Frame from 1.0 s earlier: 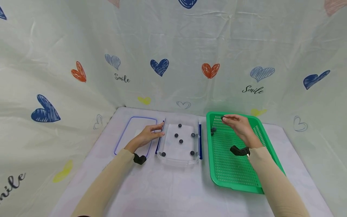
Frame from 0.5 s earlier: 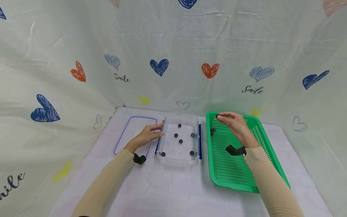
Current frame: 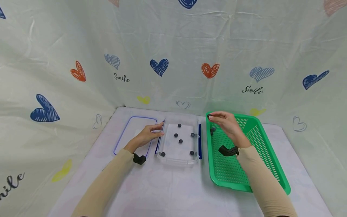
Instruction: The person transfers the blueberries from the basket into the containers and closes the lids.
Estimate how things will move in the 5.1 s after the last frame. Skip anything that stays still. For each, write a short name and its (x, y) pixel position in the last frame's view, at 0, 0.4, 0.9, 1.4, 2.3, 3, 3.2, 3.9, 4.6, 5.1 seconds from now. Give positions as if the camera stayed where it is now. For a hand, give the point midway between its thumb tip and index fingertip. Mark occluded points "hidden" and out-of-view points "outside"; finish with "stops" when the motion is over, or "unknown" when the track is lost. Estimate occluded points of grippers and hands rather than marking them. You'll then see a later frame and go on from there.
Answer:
blueberry: (209, 116) (200, 117) (188, 120) (186, 122) (180, 123) stops
right hand: (209, 116) (200, 117) (191, 121) (185, 125) (187, 126) (195, 120) (198, 118) (209, 117) (213, 123) (214, 127)

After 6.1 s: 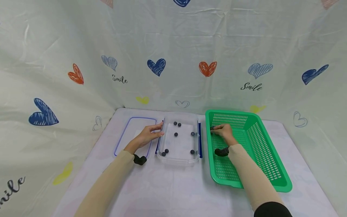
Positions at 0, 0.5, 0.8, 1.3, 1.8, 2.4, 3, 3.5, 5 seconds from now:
blueberry: (212, 132) (212, 131) (213, 129) (215, 127) (216, 123) (215, 120) (209, 116) (201, 115) (178, 124)
right hand: (212, 131) (211, 131) (214, 129) (216, 126) (217, 122) (215, 119) (209, 116) (202, 117) (189, 124)

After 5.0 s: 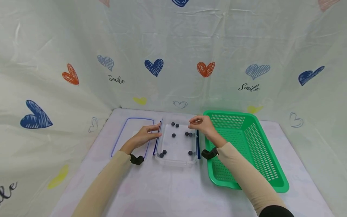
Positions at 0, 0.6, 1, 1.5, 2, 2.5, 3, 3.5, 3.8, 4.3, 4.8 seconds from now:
right hand: (187, 125) (200, 119) (208, 118) (213, 121) (215, 125) stops

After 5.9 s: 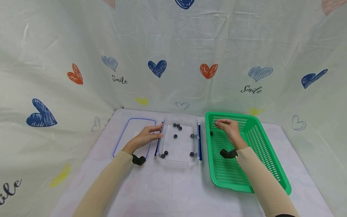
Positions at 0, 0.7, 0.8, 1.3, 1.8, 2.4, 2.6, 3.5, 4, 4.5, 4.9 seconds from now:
blueberry: (216, 123) (209, 118) (207, 118) (199, 118) (190, 121) (186, 127) (187, 152) stops
right hand: (216, 121) (208, 117) (207, 117) (199, 117) (189, 121) (185, 126) (186, 127) (198, 118) (208, 118) (213, 121) (214, 123)

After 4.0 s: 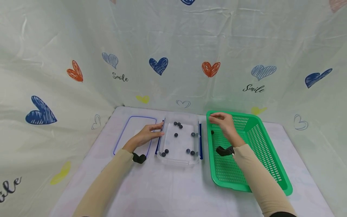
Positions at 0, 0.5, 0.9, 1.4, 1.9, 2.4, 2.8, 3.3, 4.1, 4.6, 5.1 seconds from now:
blueberry: (213, 132) (213, 132) (213, 132) (213, 132) (213, 132) (212, 132) (213, 132) (215, 128) (218, 124) (217, 122) (211, 119)
right hand: (209, 117) (214, 120) (215, 122) (215, 127) (212, 131) (212, 133) (211, 132) (214, 130) (217, 125) (216, 122) (209, 119)

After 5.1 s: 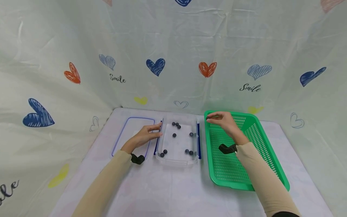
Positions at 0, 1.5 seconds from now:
blueberry: (208, 119) (189, 124)
right hand: (206, 119) (187, 125)

